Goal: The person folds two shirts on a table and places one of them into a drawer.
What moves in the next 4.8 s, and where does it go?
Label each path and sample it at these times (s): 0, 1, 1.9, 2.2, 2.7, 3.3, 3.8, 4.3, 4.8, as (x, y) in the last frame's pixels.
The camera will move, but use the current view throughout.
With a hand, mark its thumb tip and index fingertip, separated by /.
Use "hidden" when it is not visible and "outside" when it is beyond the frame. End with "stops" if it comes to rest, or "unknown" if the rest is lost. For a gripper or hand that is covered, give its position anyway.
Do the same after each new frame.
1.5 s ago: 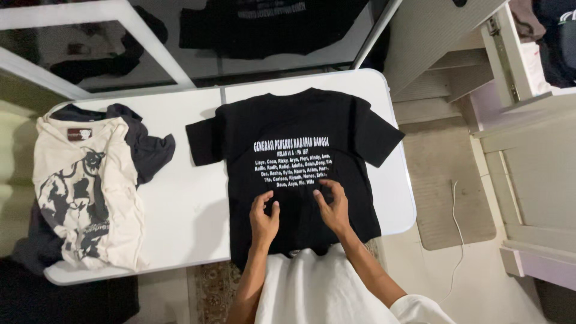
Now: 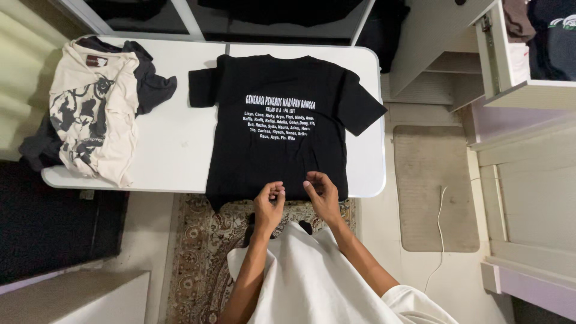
left hand: (282, 190)/(281, 183) (196, 154)/(196, 149) (206, 103)/(203, 90) (191, 99)/(184, 86) (208, 90)/(198, 74) (234, 85)/(226, 70) (245, 75)/(239, 58) (209, 140)/(206, 123) (264, 179)/(262, 167)
right hand: (306, 182)/(309, 174) (230, 148)/(235, 144) (233, 98)/(243, 86) (243, 92)/(250, 80) (335, 97)/(347, 88) (321, 90)/(336, 80) (306, 73)/(317, 59) (317, 146)/(327, 133) (283, 94)/(289, 83)

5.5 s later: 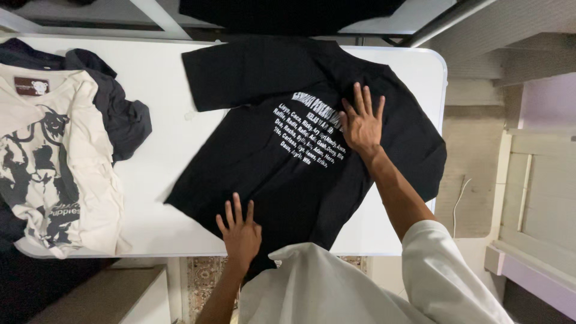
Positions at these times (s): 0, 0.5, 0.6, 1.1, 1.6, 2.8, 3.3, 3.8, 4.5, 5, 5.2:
black T-shirt with white lettering: (301, 144) (291, 183) (291, 188) (291, 179) (297, 134) (289, 142) (305, 140) (293, 159) (291, 152) (293, 136) (289, 138)
left hand: (255, 223)/(250, 201) (228, 191)/(226, 170) (225, 196)/(223, 176) (225, 144)/(216, 122) (229, 92)/(216, 69) (202, 224)/(177, 225) (200, 227)/(194, 225) (183, 237)/(179, 230) (168, 205)/(167, 197) (182, 158)/(179, 159) (175, 164)/(167, 160)
right hand: (341, 114)/(343, 100) (341, 208)/(358, 198) (340, 212)/(356, 203) (364, 149)/(379, 131) (380, 80)/(401, 59) (380, 235)/(412, 232) (371, 253)/(413, 260) (372, 290)/(395, 283) (411, 217)/(414, 213) (403, 145)/(399, 143) (379, 159)/(389, 148)

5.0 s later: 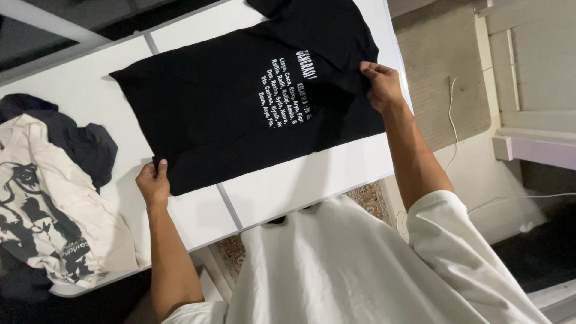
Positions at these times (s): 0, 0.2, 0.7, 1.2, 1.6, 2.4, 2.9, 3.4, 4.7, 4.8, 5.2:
black T-shirt with white lettering: (263, 103) (260, 107) (260, 107) (260, 107) (260, 107) (267, 118) stops
left hand: (163, 161)/(163, 164) (158, 169)/(151, 168) (212, 159)/(187, 144) (187, 201)/(160, 197) (204, 195)/(183, 189) (315, 79)/(309, 75) (303, 67)/(299, 70) (330, 129)/(322, 113) (196, 190)/(173, 179) (201, 183)/(180, 175) (301, 96)/(286, 83)
right hand: (364, 67)/(361, 66) (345, 90)/(351, 75) (356, 127)/(364, 104) (386, 150)/(400, 132) (391, 144)/(408, 128) (362, 73)/(364, 52) (358, 54)/(358, 36) (355, 126)/(356, 99) (346, 150)/(347, 126) (349, 141)/(351, 121) (346, 59)/(351, 37)

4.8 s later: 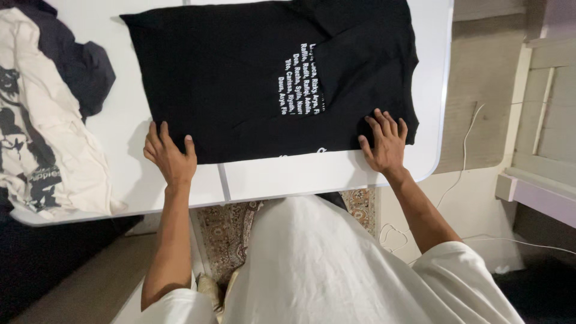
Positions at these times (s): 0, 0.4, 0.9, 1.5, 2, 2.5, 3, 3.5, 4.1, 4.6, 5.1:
black T-shirt with white lettering: (279, 83) (279, 83) (286, 81) (283, 73) (278, 80) (278, 80) (278, 80) (273, 89) (269, 87) (289, 115) (290, 118)
left hand: (192, 138)/(170, 122) (326, 70)/(315, 51) (345, 64)/(341, 59) (352, 136)/(356, 133) (362, 130)/(362, 103) (263, 129)/(246, 107) (190, 136)/(171, 122) (142, 32)/(136, 17) (136, 78)/(132, 66) (175, 142)/(175, 134) (213, 128)/(204, 113)
right hand: (363, 134)/(372, 114) (387, 43)/(401, 18) (407, 45)/(406, 42) (408, 134)/(405, 127) (367, 117)/(375, 90) (356, 113)/(363, 86) (347, 75)/(357, 58) outside (390, 37)/(403, 35) (379, 149)/(376, 139) (366, 116)/(373, 108)

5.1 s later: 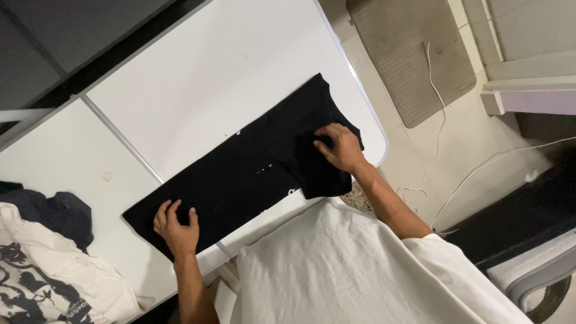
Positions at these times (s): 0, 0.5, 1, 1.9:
black T-shirt with white lettering: (252, 176) (254, 176) (247, 174) (232, 172)
left hand: (194, 211)/(180, 203) (187, 204)/(168, 202) (159, 222)/(150, 229) (95, 200)/(94, 202)
right hand: (315, 147)/(318, 137) (322, 139)/(328, 124) (324, 124)/(335, 101) (291, 69)/(290, 56)

